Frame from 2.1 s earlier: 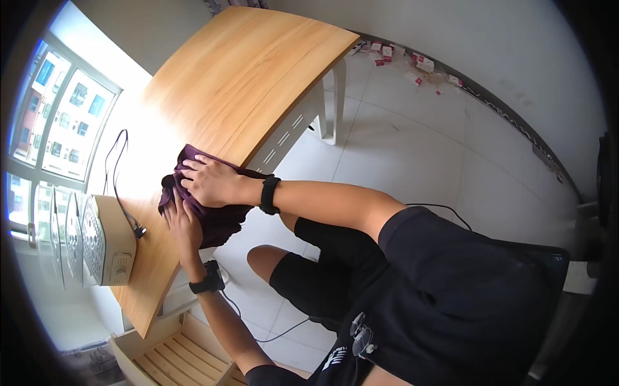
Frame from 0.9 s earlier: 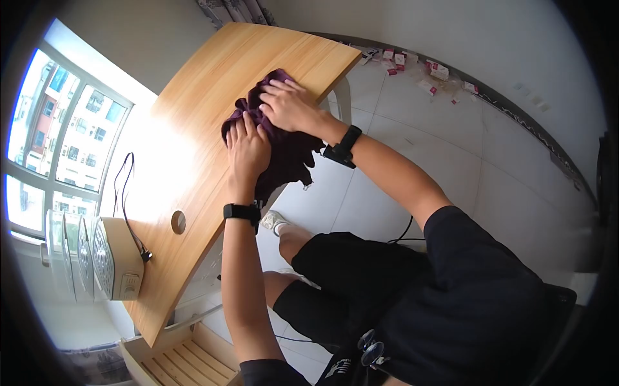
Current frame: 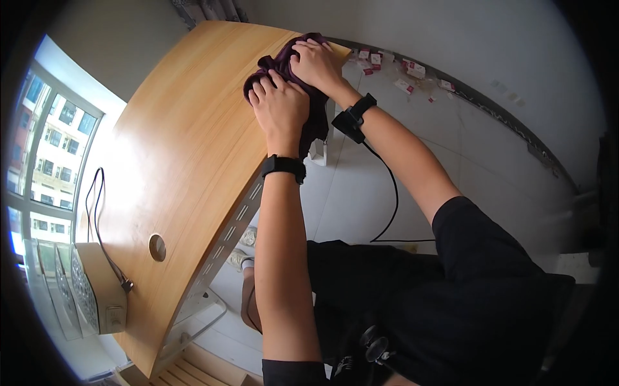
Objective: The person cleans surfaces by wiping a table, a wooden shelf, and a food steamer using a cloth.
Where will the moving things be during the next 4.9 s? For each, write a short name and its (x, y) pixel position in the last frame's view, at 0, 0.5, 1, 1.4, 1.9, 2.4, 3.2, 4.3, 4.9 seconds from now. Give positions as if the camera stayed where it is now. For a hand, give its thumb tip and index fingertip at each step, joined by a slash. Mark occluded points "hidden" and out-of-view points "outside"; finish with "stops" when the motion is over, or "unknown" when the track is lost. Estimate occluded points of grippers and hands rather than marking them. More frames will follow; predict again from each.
purple cloth: (295, 85) (294, 83) (295, 84) (299, 86) (298, 94) (276, 137) (211, 224) (223, 207) (230, 180)
left hand: (288, 83)/(270, 72) (287, 83)/(270, 71) (288, 83)/(253, 68) (290, 83)/(263, 69) (296, 106)/(274, 88) (273, 143)/(245, 126) (211, 263)/(181, 256) (198, 183)/(187, 167) (193, 189)/(183, 178)
right hand: (295, 55)/(296, 48) (293, 56)/(293, 47) (295, 57)/(295, 50) (295, 57)/(296, 50) (288, 65)/(284, 55) (259, 113)/(255, 96) (200, 203)/(189, 184) (204, 181)/(202, 167) (248, 133)/(240, 116)

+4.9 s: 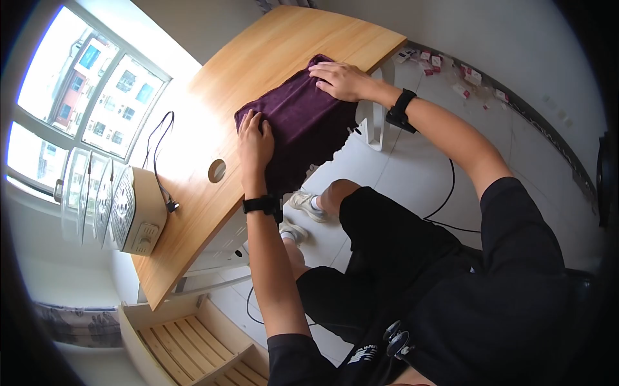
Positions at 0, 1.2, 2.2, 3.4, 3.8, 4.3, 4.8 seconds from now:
purple cloth: (297, 121) (328, 101) (377, 62) (347, 78) (315, 103) (287, 125) (283, 131)
left hand: (265, 121)/(257, 113) (322, 95)/(306, 83) (375, 49)/(360, 38) (339, 73)/(324, 60) (296, 95)/(280, 84) (266, 122)/(250, 111) (264, 143)/(249, 132)
right hand: (318, 84)/(313, 73) (308, 70)/(298, 64) (366, 35)/(358, 28) (353, 52)/(349, 42) (314, 71)/(311, 58) (285, 93)/(281, 79) (279, 97)/(274, 88)

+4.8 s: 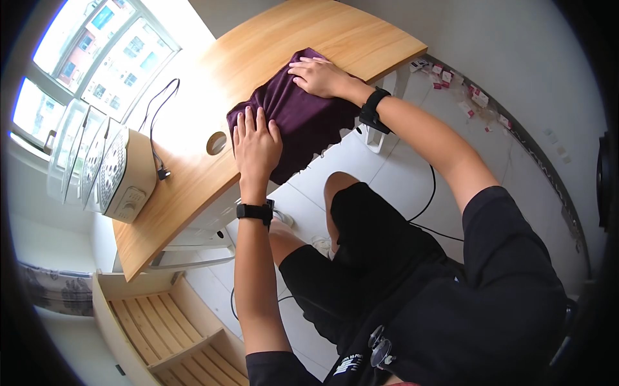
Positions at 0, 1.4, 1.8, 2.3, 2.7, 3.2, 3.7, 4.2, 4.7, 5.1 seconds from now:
purple cloth: (292, 114) (290, 119) (264, 137) (225, 172) (228, 174) (241, 161) (237, 161) (213, 180) (204, 187) (200, 199)
left hand: (272, 122)/(257, 109) (268, 128)/(252, 113) (230, 140)/(221, 127) (193, 191)/(183, 177) (209, 206)/(189, 185) (226, 186)/(212, 148) (228, 181)/(213, 149) (205, 205)/(178, 181) (201, 203)/(177, 183) (187, 211)/(173, 192)
right hand: (294, 80)/(290, 70) (296, 97)/(291, 80) (279, 119)/(275, 96) (228, 162)/(221, 140) (237, 184)/(215, 162) (244, 164)/(211, 146) (245, 168)/(210, 146) (246, 173)/(210, 148) (229, 181)/(194, 168) (216, 191)/(183, 182)

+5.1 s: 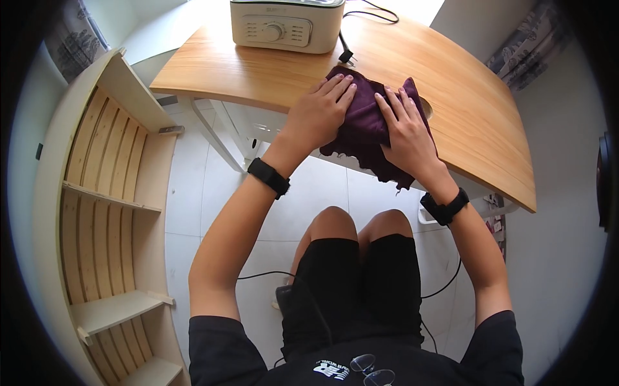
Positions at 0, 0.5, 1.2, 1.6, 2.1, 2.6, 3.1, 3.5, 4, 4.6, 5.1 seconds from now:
purple cloth: (368, 124) (344, 110) (465, 152) (502, 179) (512, 184) (479, 165) (415, 133) (401, 123) (457, 153) (505, 179) (464, 155)
left hand: (334, 112)/(352, 85) (318, 104)/(336, 80) (458, 155)/(469, 134) (497, 178)/(510, 163) (507, 186)/(517, 171) (469, 163)/(480, 146) (377, 126)/(401, 102) (367, 126)/(388, 96) (446, 146)/(452, 131) (499, 179)/(503, 166) (447, 151)/(455, 136)
right hand: (387, 137)/(379, 95) (355, 114)/(351, 86) (469, 162)/(481, 135) (506, 188)/(514, 165) (516, 194)/(522, 174) (485, 176)/(492, 153) (436, 142)/(438, 124) (421, 134)/(425, 118) (470, 159)/(472, 146) (515, 185)/(517, 178) (476, 164)/(476, 154)

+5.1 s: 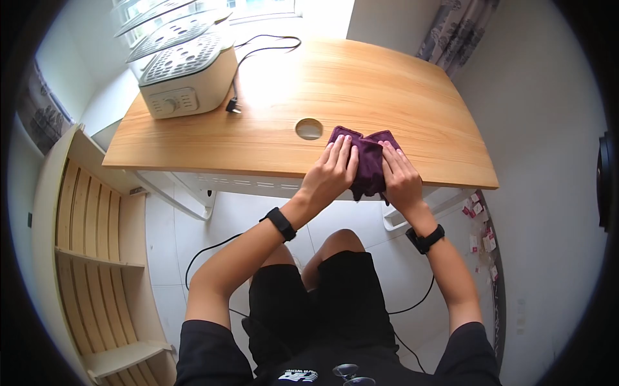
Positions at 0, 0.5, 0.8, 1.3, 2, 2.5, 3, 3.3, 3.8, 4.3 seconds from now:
purple cloth: (368, 162) (230, 162) (180, 163) (163, 163) (199, 165) (177, 172) (147, 159) (144, 159) (142, 157) (140, 156)
left hand: (346, 164)/(351, 147) (203, 160)/(206, 144) (153, 157)/(155, 139) (142, 168)/(140, 135) (176, 146)/(169, 134) (152, 141)/(140, 130) (123, 134)/(115, 130) (122, 137)/(110, 140) (118, 137)/(108, 144) (118, 132)/(115, 136)
right hand: (385, 167)/(385, 156) (261, 166)/(252, 150) (207, 162)/(197, 145) (179, 160)/(172, 140) (208, 154)/(217, 129) (177, 161)/(187, 134) (148, 169)/(151, 138) (148, 170)/(151, 139) (150, 167)/(149, 141) (148, 159)/(147, 139)

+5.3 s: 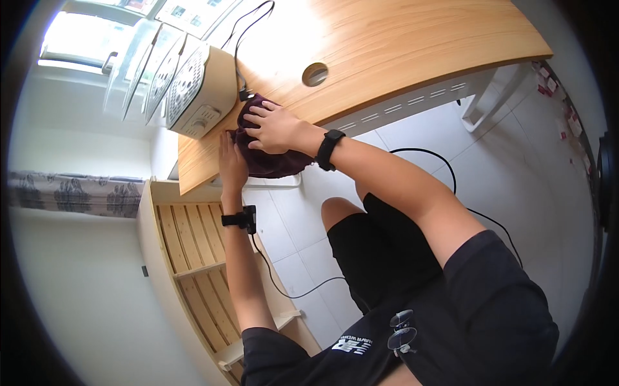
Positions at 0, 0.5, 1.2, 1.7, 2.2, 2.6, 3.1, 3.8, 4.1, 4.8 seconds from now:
purple cloth: (266, 143) (375, 96) (453, 70) (437, 75) (369, 73) (352, 84) (359, 89) (354, 91) (357, 94) (348, 87)
left hand: (236, 146)/(229, 133) (345, 85)/(333, 65) (426, 44)/(421, 44) (416, 57)/(393, 39) (330, 55)/(305, 48) (307, 70)/(283, 64) (326, 106)/(299, 92) (316, 89)/(289, 77) (326, 127)/(297, 111) (309, 58)/(307, 50)
right hand: (251, 148)/(248, 129) (376, 82)/(369, 59) (472, 44)/(467, 24) (440, 57)/(447, 27) (363, 44)/(373, 22) (334, 83)/(334, 55) (335, 88)/(333, 62) (339, 76)/(339, 57) (341, 83)/(339, 62) (343, 74)/(342, 55)

